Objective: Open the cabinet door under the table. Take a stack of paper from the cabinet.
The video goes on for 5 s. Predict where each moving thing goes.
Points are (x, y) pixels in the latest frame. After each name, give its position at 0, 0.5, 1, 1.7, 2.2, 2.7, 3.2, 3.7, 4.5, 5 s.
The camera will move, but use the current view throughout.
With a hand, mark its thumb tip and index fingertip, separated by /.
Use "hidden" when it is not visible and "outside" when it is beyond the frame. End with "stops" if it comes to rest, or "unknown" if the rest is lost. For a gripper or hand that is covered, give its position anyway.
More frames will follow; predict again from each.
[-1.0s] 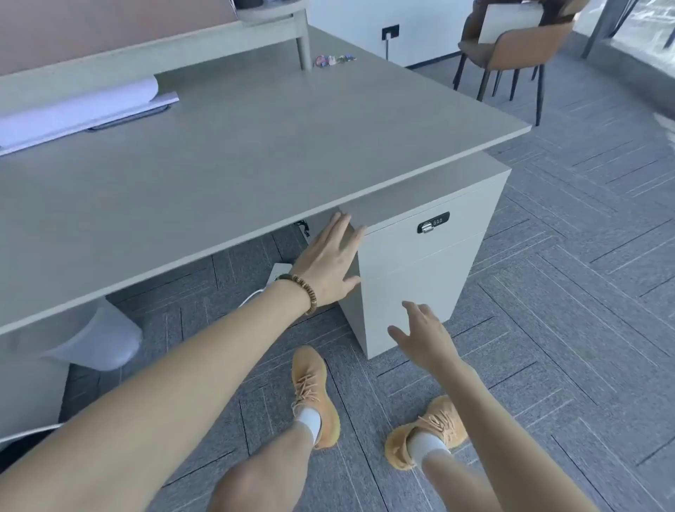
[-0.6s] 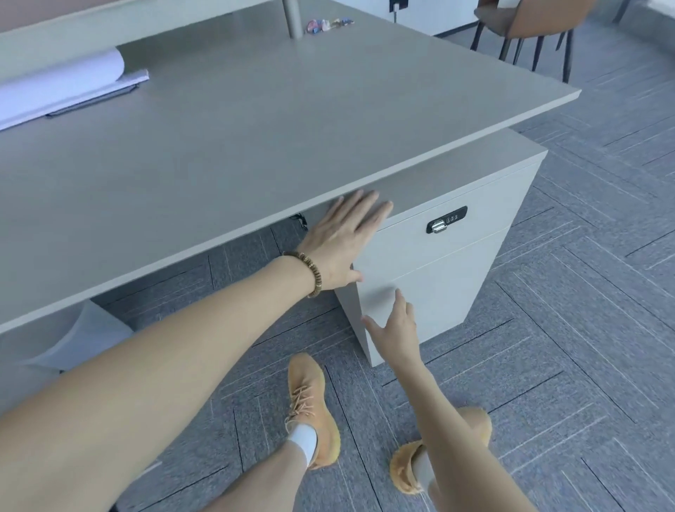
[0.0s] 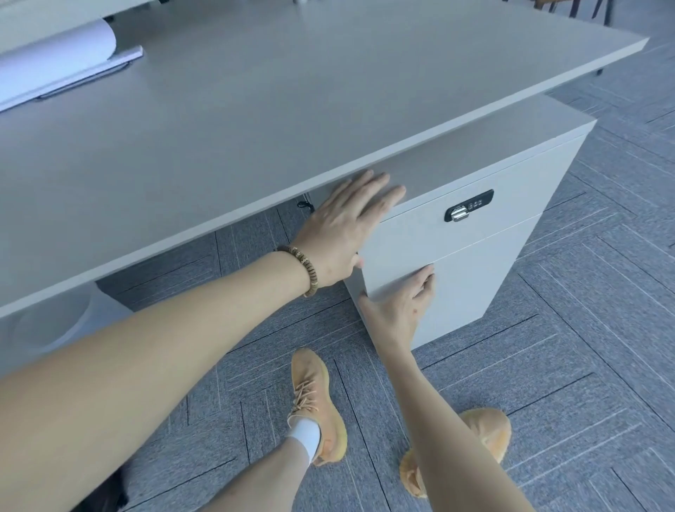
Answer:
light gray cabinet door: (451, 290) (468, 316) (527, 335) (559, 318) (580, 323) stops
stack of white paper: hidden (417, 296) (417, 296) (417, 296) (417, 296) (417, 296) (420, 292) (420, 297) (423, 325) (461, 362)
left hand: (359, 262)/(394, 185) (367, 272)/(391, 185) (415, 301)/(391, 189) (418, 285)/(389, 201) (437, 350)/(420, 319) (430, 341)/(401, 313) (423, 330)/(388, 312) (428, 334)/(392, 327) (420, 352)/(407, 354) (450, 388)/(436, 383)
right hand: (359, 292)/(430, 269) (409, 350)/(464, 302) (623, 422)/(600, 351) (587, 354)/(645, 321) (473, 337)/(495, 321) (442, 325)/(459, 314) (438, 309)/(453, 293) (450, 326)/(460, 320) (451, 338)/(454, 341) (493, 380)/(495, 383)

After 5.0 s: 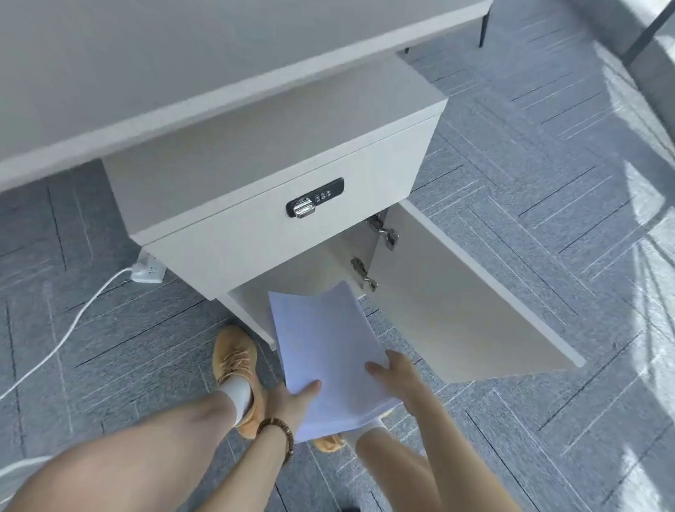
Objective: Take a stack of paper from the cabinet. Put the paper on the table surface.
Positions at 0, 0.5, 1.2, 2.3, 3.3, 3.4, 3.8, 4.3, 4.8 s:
stack of white paper: (332, 359) outside hidden hidden hidden outside outside outside outside
left hand: (323, 385)/(310, 381) outside unknown
right hand: (367, 367)/(371, 367) outside unknown

